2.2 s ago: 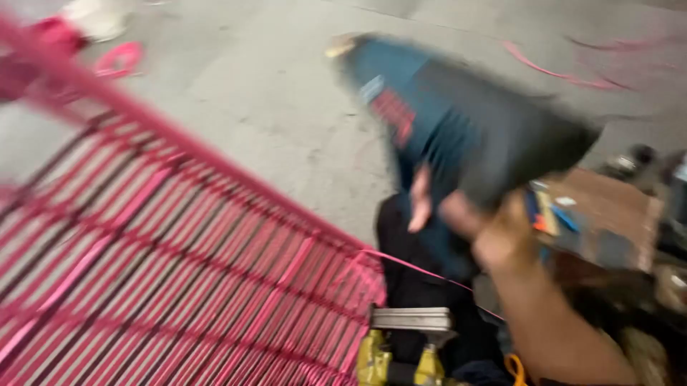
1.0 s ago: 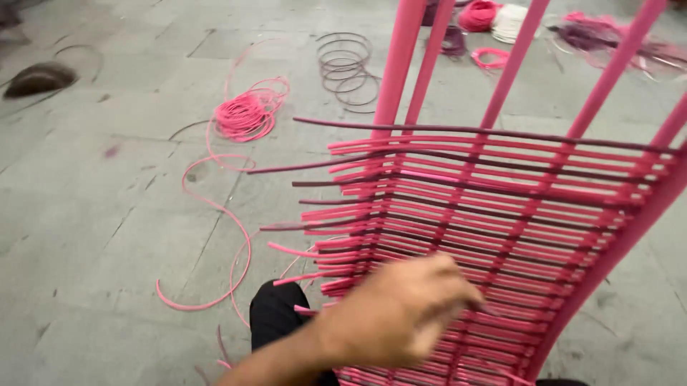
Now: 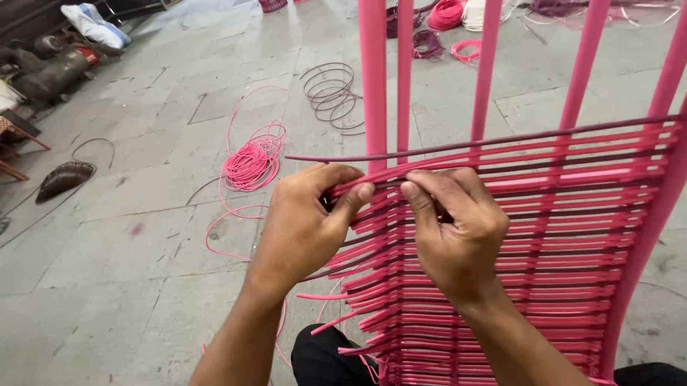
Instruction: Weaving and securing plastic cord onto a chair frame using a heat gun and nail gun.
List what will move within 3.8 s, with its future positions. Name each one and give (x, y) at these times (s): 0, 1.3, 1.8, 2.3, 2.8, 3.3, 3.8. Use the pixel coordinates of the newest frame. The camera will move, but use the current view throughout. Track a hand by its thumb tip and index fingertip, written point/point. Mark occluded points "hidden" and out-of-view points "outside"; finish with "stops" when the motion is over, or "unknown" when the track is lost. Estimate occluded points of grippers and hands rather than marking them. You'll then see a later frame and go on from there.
yellow pneumatic nail gun: hidden hidden hidden outside (504, 270) (448, 260) (450, 259)
pink woven chair frame: (505, 209) (489, 223) (465, 234) (465, 226) (434, 193) (415, 174) (434, 165)
short dark purple cord pieces: (384, 190) (373, 206) (380, 183) (379, 178) (373, 178) hidden hidden
left hand: (369, 190)/(361, 179) (375, 173)/(356, 176) (369, 177)/(349, 175) (362, 173)/(350, 171) (354, 170)/(344, 168) stops
right hand: (405, 183)/(411, 173) (419, 238)/(401, 210) unknown

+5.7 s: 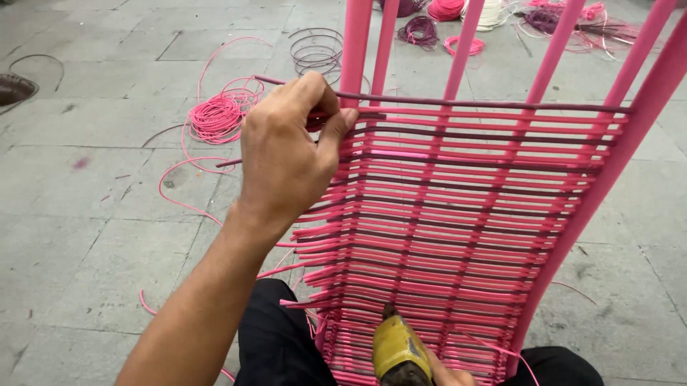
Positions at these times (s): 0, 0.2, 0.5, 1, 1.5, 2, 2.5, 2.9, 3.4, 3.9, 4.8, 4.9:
yellow pneumatic nail gun: hidden hidden hidden hidden (422, 213) (425, 216) (414, 200) (434, 260) (445, 200) (432, 193) (411, 163) (398, 165)
pink woven chair frame: (456, 193) (455, 192) (454, 192) (412, 178) (386, 129) (393, 131) (364, 228) (434, 169) (384, 193) (362, 201) (334, 220) (337, 203)
short dark purple cord pieces: (363, 116) (364, 120) (370, 128) hidden hidden hidden hidden hidden hidden hidden hidden hidden
left hand: (353, 108)/(329, 117) (351, 115)/(346, 111) (351, 127)/(357, 120) (332, 127)/(342, 121) (338, 127)/(331, 126) (342, 131)/(335, 126) (330, 110)/(335, 103) (335, 98)/(347, 92) (334, 113)/(337, 112) (337, 115)/(334, 110) (336, 87)/(339, 79) (334, 85)/(338, 78)

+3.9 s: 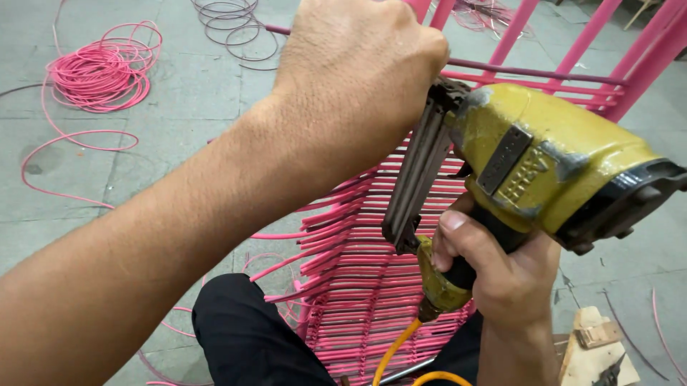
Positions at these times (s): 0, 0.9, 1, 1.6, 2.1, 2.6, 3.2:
yellow pneumatic nail gun: (526, 172) (497, 139) (483, 142) (524, 232) (520, 256) (502, 258) (510, 228)
pink woven chair frame: (440, 182) (392, 204) (398, 185) (519, 134) (520, 156) (515, 157) (506, 135)
short dark purple cord pieces: hidden hidden hidden (449, 44) (441, 50) (437, 53) (432, 63)
left hand: (417, 81)/(410, 76) (408, 47)/(410, 38) (408, 44)/(412, 37) (422, 38)/(404, 33) (426, 39)/(413, 24) (422, 45)/(405, 29) (402, 50)/(410, 22)
right hand: (455, 217)/(470, 185) (421, 196)/(424, 196) (419, 199)/(426, 195) (467, 270)/(476, 262) (466, 287)/(499, 237) (450, 302)/(466, 275) (441, 269)/(453, 261)

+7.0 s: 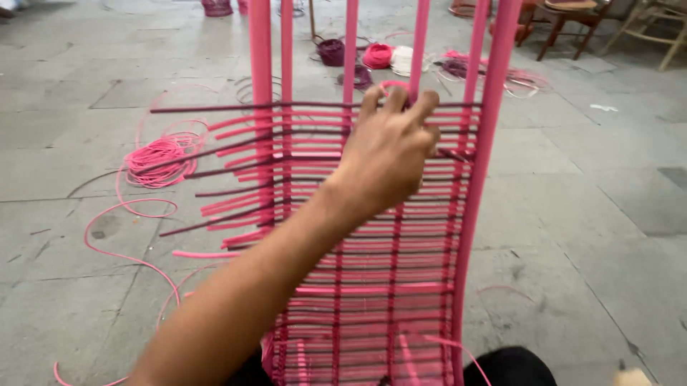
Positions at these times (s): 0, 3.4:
pink woven chair frame: (370, 209) (360, 180)
right hand: (452, 370)/(459, 327) (445, 127)/(467, 96)

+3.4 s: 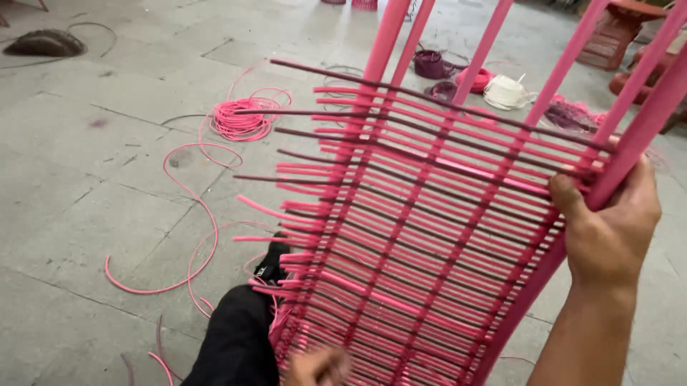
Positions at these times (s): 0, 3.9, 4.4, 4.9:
pink woven chair frame: (429, 204) hidden hidden (398, 291)
cut pink cord strands: hidden outside (61, 347) (113, 331)

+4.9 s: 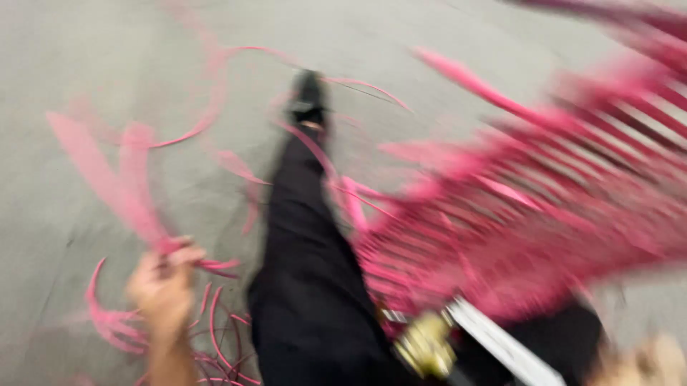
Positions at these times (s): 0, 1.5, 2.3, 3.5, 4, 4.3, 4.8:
yellow pneumatic nail gun: (451, 343) outside hidden hidden hidden hidden hidden
pink woven chair frame: (537, 204) outside stops
short dark purple cord pieces: hidden (354, 253) hidden outside hidden hidden hidden
cut pink cord strands: (134, 209) (459, 214) outside hidden hidden hidden hidden
left hand: (188, 251)/(190, 245) (397, 254)/(399, 243) outside unknown
right hand: (657, 17)/outside (555, 384)/(548, 350) outside unknown

